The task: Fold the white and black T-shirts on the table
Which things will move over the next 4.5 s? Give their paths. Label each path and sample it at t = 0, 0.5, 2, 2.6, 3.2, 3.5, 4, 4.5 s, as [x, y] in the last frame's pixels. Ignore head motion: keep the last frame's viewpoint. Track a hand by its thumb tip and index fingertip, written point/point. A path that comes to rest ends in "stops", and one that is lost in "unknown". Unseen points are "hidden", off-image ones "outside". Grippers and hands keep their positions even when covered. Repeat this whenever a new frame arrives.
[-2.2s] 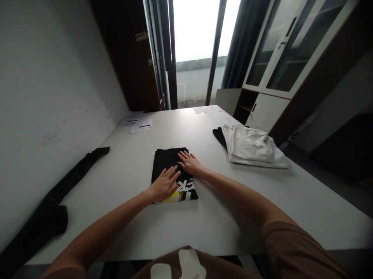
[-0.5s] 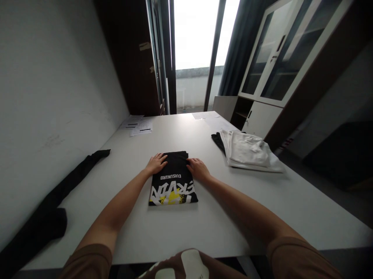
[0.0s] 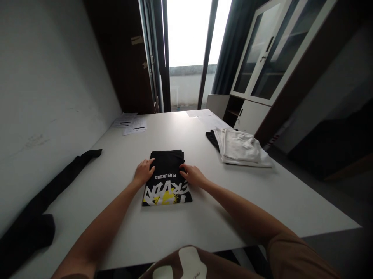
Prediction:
black T-shirt with white and yellow print: [167, 178] [166, 181] [169, 183] [169, 184] [170, 184] [170, 185] [170, 190] [170, 191]
left hand: [154, 168]/[154, 160] [161, 168]/[160, 160] [163, 169]/[162, 156] [165, 168]/[170, 167] [157, 165]/[160, 165] [159, 167]/[160, 167] stops
right hand: [180, 172]/[178, 168] [176, 168]/[175, 164] [171, 160]/[168, 157] [170, 158]/[174, 164] [171, 159]/[172, 163] [168, 163]/[170, 165] [164, 174]/[170, 174] [164, 167]/[169, 172]

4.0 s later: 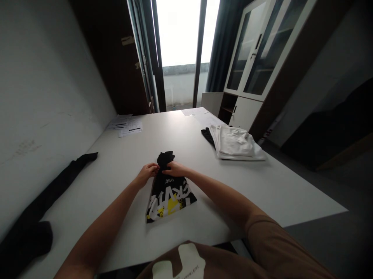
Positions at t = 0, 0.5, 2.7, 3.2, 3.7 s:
black T-shirt with white and yellow print: [168, 188] [169, 189] [246, 135] [234, 142] hidden
right hand: [162, 173]/[168, 172] [162, 166]/[167, 170] [247, 108]/[246, 110] [235, 127]/[239, 128] unknown

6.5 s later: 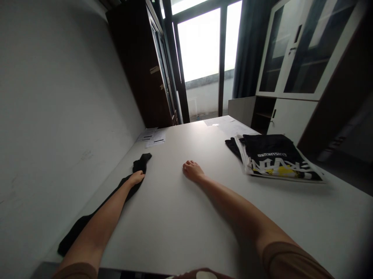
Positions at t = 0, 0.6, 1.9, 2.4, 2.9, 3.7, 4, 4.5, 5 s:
black Nike T-shirt: [114, 195] [185, 193] [171, 198] [163, 201] [165, 188] [159, 199] [160, 201] [160, 193] [160, 181]
left hand: [146, 175]/[144, 176] [198, 162]/[197, 166] [177, 166]/[183, 168] [166, 166]/[167, 168] unknown
right hand: [185, 169]/[184, 169] [197, 160]/[196, 163] unknown

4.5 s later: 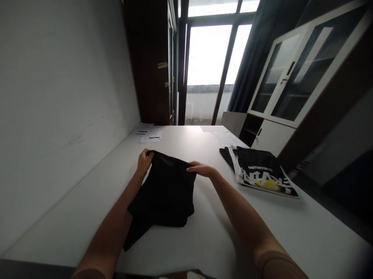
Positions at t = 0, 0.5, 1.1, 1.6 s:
black Nike T-shirt: [164, 192] [164, 179] [176, 176] [173, 179]
left hand: [153, 153]/[152, 154] [146, 149]/[145, 151] [160, 161]/[156, 168] [144, 156]/[143, 157]
right hand: [187, 171]/[185, 171] [198, 156]/[201, 159] [210, 146]/[208, 150] unknown

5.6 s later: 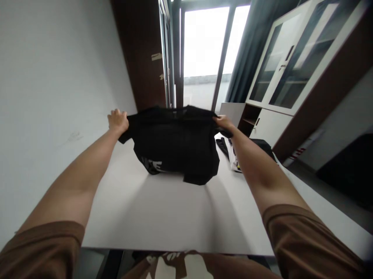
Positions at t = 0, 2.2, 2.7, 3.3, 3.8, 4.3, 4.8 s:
black Nike T-shirt: [176, 143] [179, 167] [176, 166] [178, 181] [177, 181] [180, 174] [181, 175]
left hand: [128, 117]/[126, 116] [177, 166]/[181, 161] [175, 165]/[177, 159] [174, 163]/[175, 157] [171, 161]/[172, 157] [148, 168]/[144, 173] [149, 163]/[153, 168]

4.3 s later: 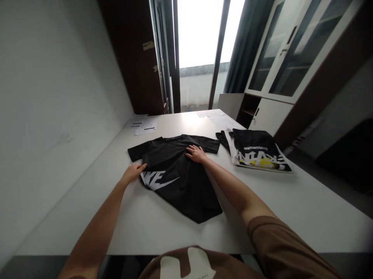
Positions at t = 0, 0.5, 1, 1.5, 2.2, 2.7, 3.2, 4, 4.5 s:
black Nike T-shirt: [180, 170] [181, 172] [181, 173] [174, 172] [178, 177] [176, 179] [175, 180] [172, 179] [174, 185]
left hand: [146, 166]/[142, 172] [146, 162]/[151, 167] [146, 166]/[147, 168] [137, 164]/[136, 165] [138, 164]/[139, 161] [149, 175]/[150, 172] [143, 164]/[141, 168] [138, 159]/[137, 155] [144, 154]/[146, 152]
right hand: [186, 154]/[186, 148] [189, 154]/[190, 149] [189, 154]/[190, 149] [190, 154]/[190, 149] [190, 154]/[190, 149] [190, 154]/[190, 149] [190, 154]/[190, 150] [178, 159]/[176, 155] [165, 191]/[160, 177]

